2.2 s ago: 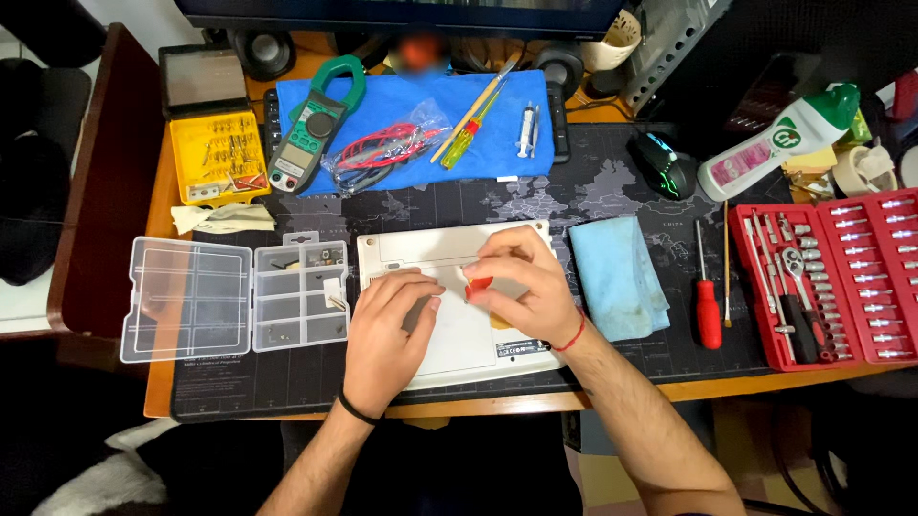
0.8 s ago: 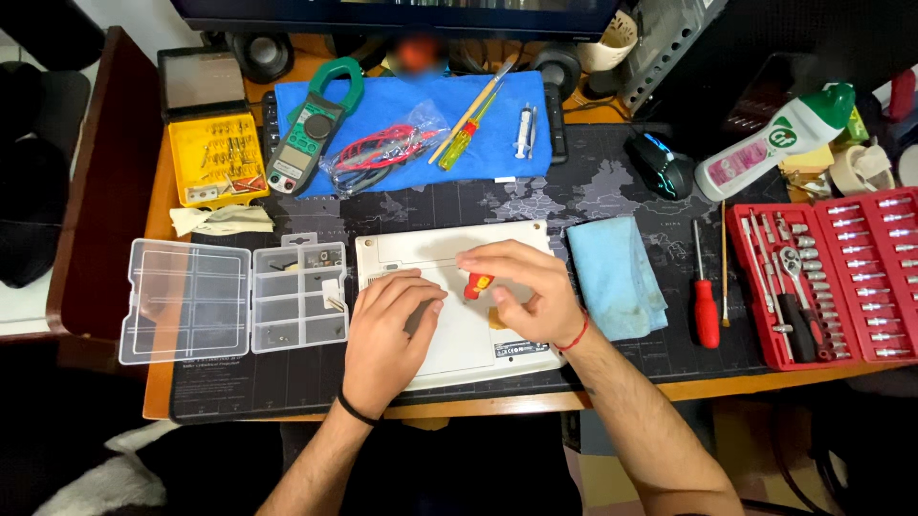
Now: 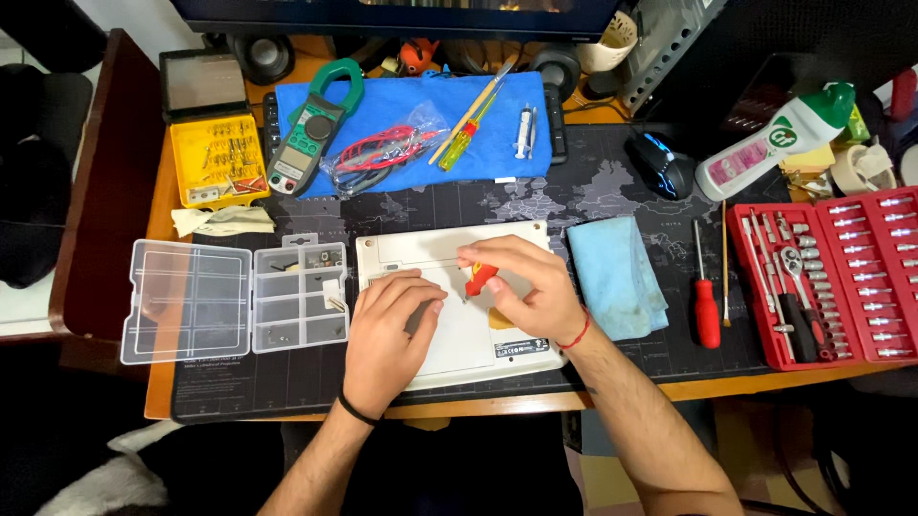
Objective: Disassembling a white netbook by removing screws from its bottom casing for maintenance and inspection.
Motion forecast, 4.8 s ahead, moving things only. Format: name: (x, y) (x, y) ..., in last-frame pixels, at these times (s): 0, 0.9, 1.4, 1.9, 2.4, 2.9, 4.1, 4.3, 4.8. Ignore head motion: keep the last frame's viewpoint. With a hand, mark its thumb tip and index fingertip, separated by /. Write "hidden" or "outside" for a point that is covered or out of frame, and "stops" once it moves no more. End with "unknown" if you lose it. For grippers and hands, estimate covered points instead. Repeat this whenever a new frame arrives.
red and yellow precision screwdriver: (479, 280) (501, 257) (504, 256) (505, 255) (504, 253) (504, 252) (472, 255) (469, 255) (475, 249)
left hand: (438, 302)/(445, 298) (455, 301)/(458, 294) (460, 297)/(457, 300) (462, 299)/(456, 298) (450, 304)/(456, 302) (420, 302)/(430, 300) (228, 333)/(208, 312) (225, 340)/(204, 318) (227, 337)/(228, 322)
right hand: (482, 276)/(461, 253) (512, 249)/(505, 221) (516, 247)/(507, 227) (516, 246)/(509, 226) (518, 245)/(512, 224) (519, 245)/(517, 220) (484, 251)/(488, 231) (482, 253)/(491, 229) (489, 245)/(498, 221)

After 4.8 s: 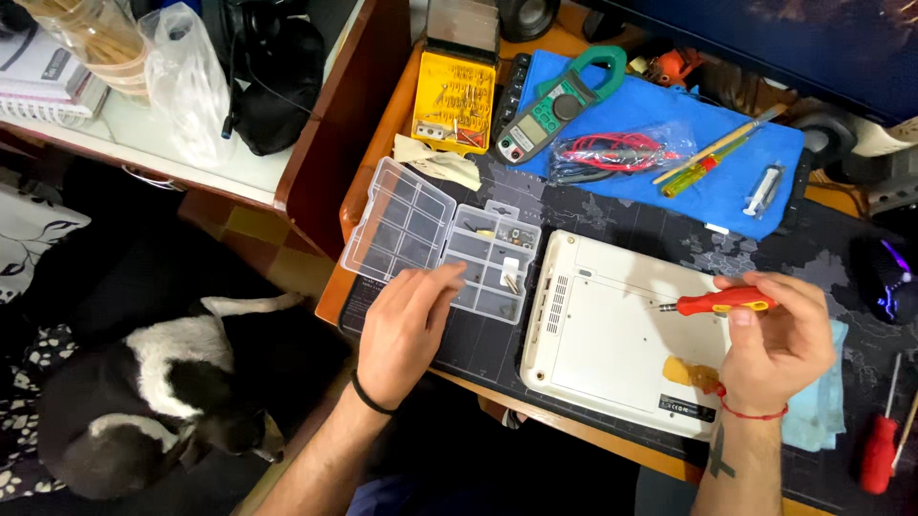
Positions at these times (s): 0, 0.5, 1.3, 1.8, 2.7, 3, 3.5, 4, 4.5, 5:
red and yellow precision screwdriver: (717, 301) (721, 301) (810, 304) (809, 316) (798, 313) (797, 316) (795, 325) (799, 324) (793, 322) (781, 322)
left hand: (450, 284)/(462, 272) (446, 282)/(468, 279) (653, 352)/(673, 338) (652, 358)/(662, 357) (671, 355)/(683, 338) stops
right hand: (741, 305)/(762, 285) (738, 309)/(783, 278) (801, 306)/(843, 267) (798, 317)/(835, 292) (790, 314)/(818, 292) (800, 323)/(810, 289) (761, 326)/(807, 305) (795, 320)/(806, 301) (769, 319)/(804, 301) (749, 323)/(784, 299)

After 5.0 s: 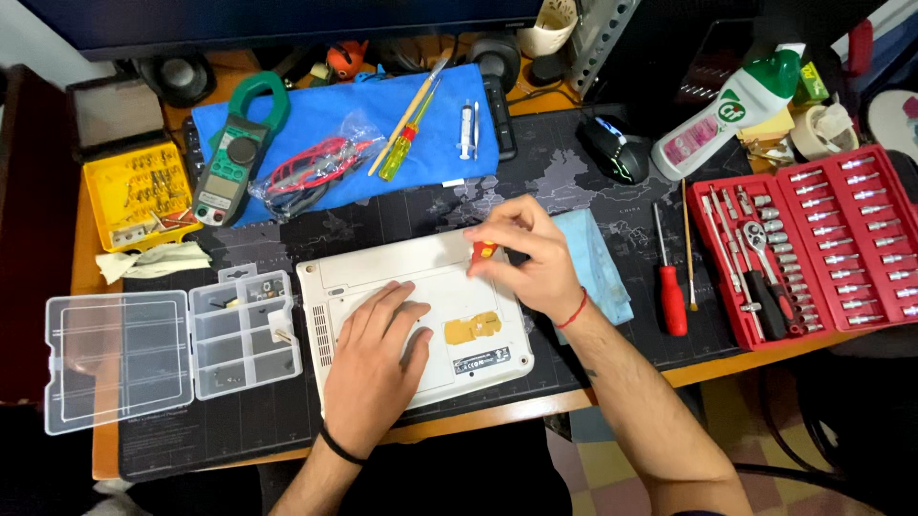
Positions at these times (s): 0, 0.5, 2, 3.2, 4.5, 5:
right hand: (464, 267)/(469, 235) (465, 272)/(465, 243) (499, 243)/(476, 222) (490, 240)/(483, 225) (490, 244)/(475, 218) (489, 239)/(473, 208)

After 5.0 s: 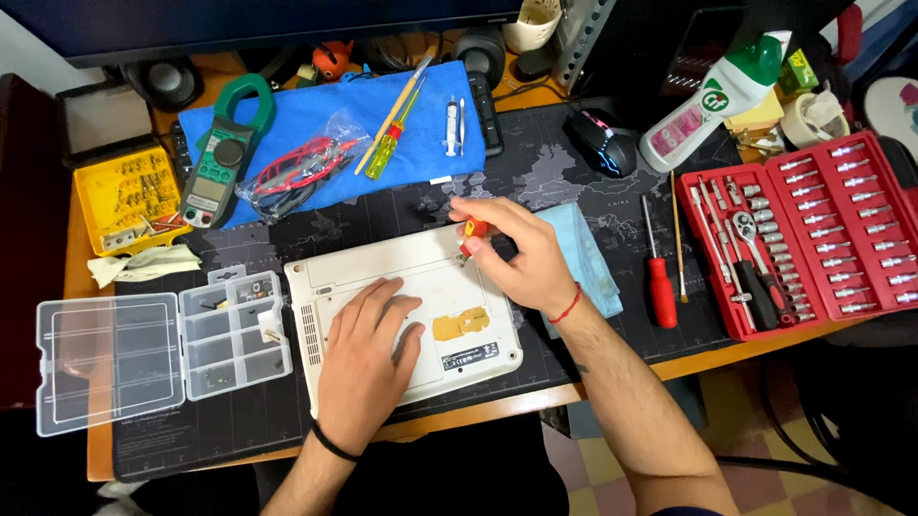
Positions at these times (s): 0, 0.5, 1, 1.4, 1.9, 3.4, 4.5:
red and yellow precision screwdriver: (472, 235) (493, 228) (524, 219) (522, 221) (522, 219) (507, 218) (471, 239)
left hand: (416, 327)/(417, 306) (435, 281)/(449, 261) (456, 261)/(453, 268) (455, 263)/(445, 263) (455, 265)/(446, 262) (454, 270)/(448, 265) (434, 305)/(427, 278)
right hand: (472, 235)/(455, 203) (500, 222)/(482, 198) (535, 212)/(512, 193) (530, 214)/(510, 197) (528, 214)/(510, 192) (506, 219)/(498, 186) (467, 244)/(458, 217)

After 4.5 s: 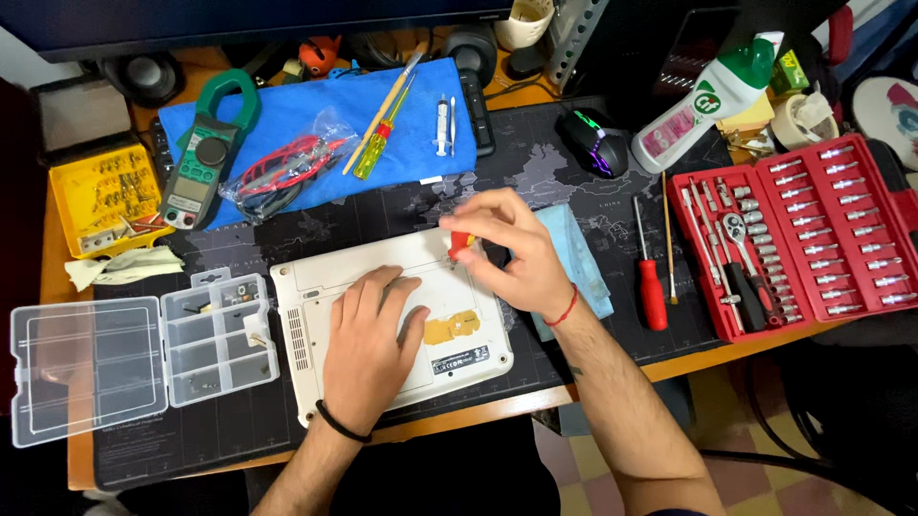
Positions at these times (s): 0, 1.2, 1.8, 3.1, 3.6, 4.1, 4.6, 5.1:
red and yellow precision screwdriver: (460, 244) (496, 224) (497, 222) (496, 222) (496, 222) (495, 221) (499, 220) (502, 218)
left hand: (424, 309)/(416, 282) (444, 267)/(444, 268) (445, 266)/(441, 257) (444, 260)/(441, 259) (448, 256)/(436, 255) (448, 262)/(447, 259) (447, 263)/(440, 254) (439, 266)/(443, 265)
right hand: (457, 248)/(447, 222) (505, 218)/(485, 195) (508, 218)/(487, 197) (506, 218)/(486, 195) (505, 218)/(486, 195) (504, 218)/(487, 195) (508, 214)/(491, 192) (510, 212)/(494, 190)

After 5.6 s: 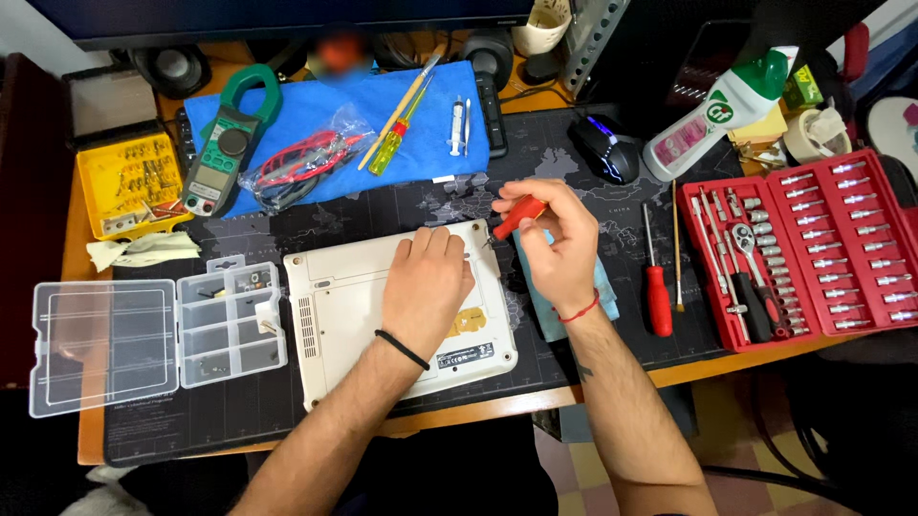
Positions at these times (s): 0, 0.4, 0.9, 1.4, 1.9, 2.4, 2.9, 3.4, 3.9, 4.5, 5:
red and yellow precision screwdriver: (516, 219) (516, 220) (513, 218) (472, 231) (399, 334) (353, 351) (368, 344) (427, 309) (520, 288) (439, 220) (422, 228)
left hand: (459, 262)/(453, 255) (456, 264)/(451, 262) (403, 292)/(407, 286) (337, 333)/(329, 305) (196, 382)/(178, 364) (178, 386)/(175, 374) (163, 390)/(170, 377) (265, 378)/(278, 365) (348, 358)/(340, 320) (348, 358)/(355, 338) (346, 353)/(358, 343)
right hand: (525, 212)/(511, 192) (524, 212)/(510, 191) (521, 212)/(508, 192) (484, 238)/(492, 209) (408, 350)/(423, 328) (367, 363)/(375, 338) (378, 354)/(391, 325) (430, 321)/(456, 304) (529, 302)/(545, 298) (443, 230)/(452, 189) (431, 206)/(418, 214)

